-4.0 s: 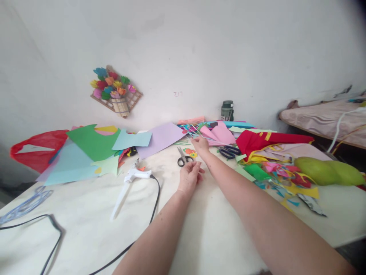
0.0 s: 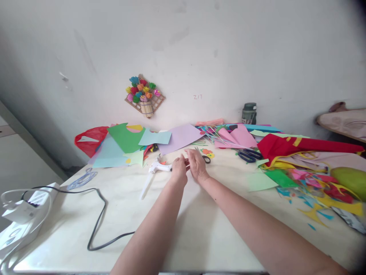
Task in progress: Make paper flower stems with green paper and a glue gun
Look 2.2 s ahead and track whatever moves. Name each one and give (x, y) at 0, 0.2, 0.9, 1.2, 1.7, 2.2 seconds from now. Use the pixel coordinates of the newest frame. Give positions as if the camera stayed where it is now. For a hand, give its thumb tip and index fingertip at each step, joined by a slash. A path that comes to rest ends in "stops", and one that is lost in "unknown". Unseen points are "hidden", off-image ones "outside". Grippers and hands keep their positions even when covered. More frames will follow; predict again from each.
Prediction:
right hand: (190, 152)/(183, 154) (191, 150)/(186, 151) (168, 157)/(167, 160) (165, 159)/(165, 163) (165, 159)/(171, 163) (163, 154)/(168, 160)

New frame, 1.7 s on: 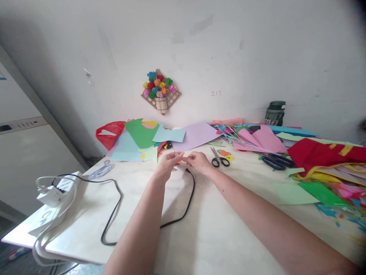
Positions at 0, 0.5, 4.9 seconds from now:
left hand: (182, 155)/(183, 156) (177, 148)/(179, 148) (132, 147)/(131, 139)
right hand: (182, 158)/(187, 162) (181, 153)/(184, 158) (144, 142)/(148, 147)

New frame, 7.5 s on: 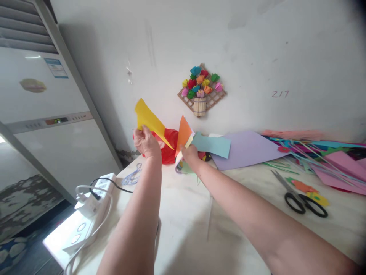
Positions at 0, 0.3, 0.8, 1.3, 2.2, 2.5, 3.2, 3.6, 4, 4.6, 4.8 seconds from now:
yellow paper sheet: (150, 122) (130, 107) (204, 138) (274, 182) (282, 197) (281, 200) (267, 199) (277, 200) (277, 199) (278, 197) (274, 194)
white hot glue gun: hidden (229, 208) (229, 208) (217, 199) (204, 190) stops
stack of colored paper sheets: (184, 145) (175, 148) stops
left hand: (143, 126)/(147, 130) (123, 105)/(127, 106) (178, 140)/(184, 139) unknown
right hand: (179, 145)/(180, 149) (171, 143)/(167, 147) (239, 145)/(230, 140) (340, 198)/(322, 163) (338, 209)/(321, 177) (340, 210)/(325, 176) (317, 196)/(310, 178) (312, 189)/(308, 171) (318, 188)/(307, 165) (319, 204)/(305, 199) (318, 213)/(306, 206)

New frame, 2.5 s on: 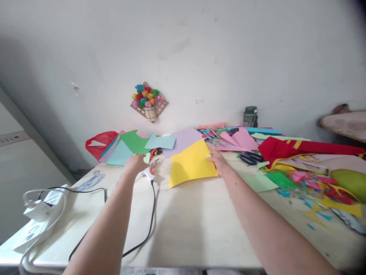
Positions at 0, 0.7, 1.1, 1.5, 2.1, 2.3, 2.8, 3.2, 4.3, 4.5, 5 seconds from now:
yellow paper sheet: (192, 164) (191, 168) (192, 166) (191, 165) (190, 163) (189, 163) (186, 162) (184, 162) (189, 164) stops
small black-handled scissors: hidden hidden hidden hidden hidden hidden hidden (203, 158) (217, 154) (226, 157) (237, 160)
right hand: (206, 159)/(207, 145) (207, 157)/(207, 149) (205, 154)/(207, 145) (205, 152)/(204, 142) (203, 160)/(200, 160) (205, 165)/(202, 163) (204, 162)/(201, 159) (200, 161)/(201, 161) (218, 155)/(220, 153) (228, 158)/(228, 156) (220, 157)/(219, 156)

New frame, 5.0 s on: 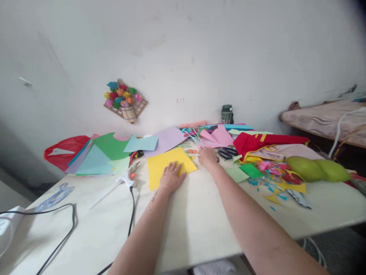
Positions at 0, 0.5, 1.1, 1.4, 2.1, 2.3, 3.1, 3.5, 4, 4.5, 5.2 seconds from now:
right hand: (200, 155)/(200, 154) (193, 156)/(195, 155) (199, 147)/(198, 149) (196, 152)/(194, 152) (196, 151)/(194, 152) (194, 156)/(192, 154) (190, 159)/(185, 156) (189, 156)/(185, 153) (187, 163)/(186, 161) (183, 171)/(182, 170) (181, 172)/(181, 172)

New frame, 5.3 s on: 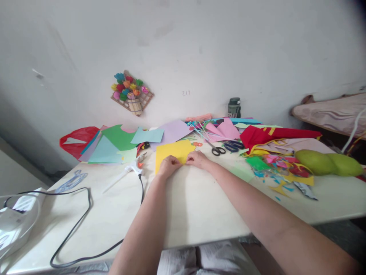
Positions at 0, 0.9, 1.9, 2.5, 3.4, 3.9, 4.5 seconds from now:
left hand: (181, 164)/(178, 164) (180, 164)/(178, 161) (182, 163)/(178, 154) (185, 161)/(182, 152) (188, 160)/(183, 154) stops
right hand: (186, 163)/(187, 163) (185, 162)/(188, 162) (189, 162)/(192, 162) (189, 162)/(192, 163) (193, 163)/(195, 162) (197, 162)/(196, 161) (196, 160)/(199, 159)

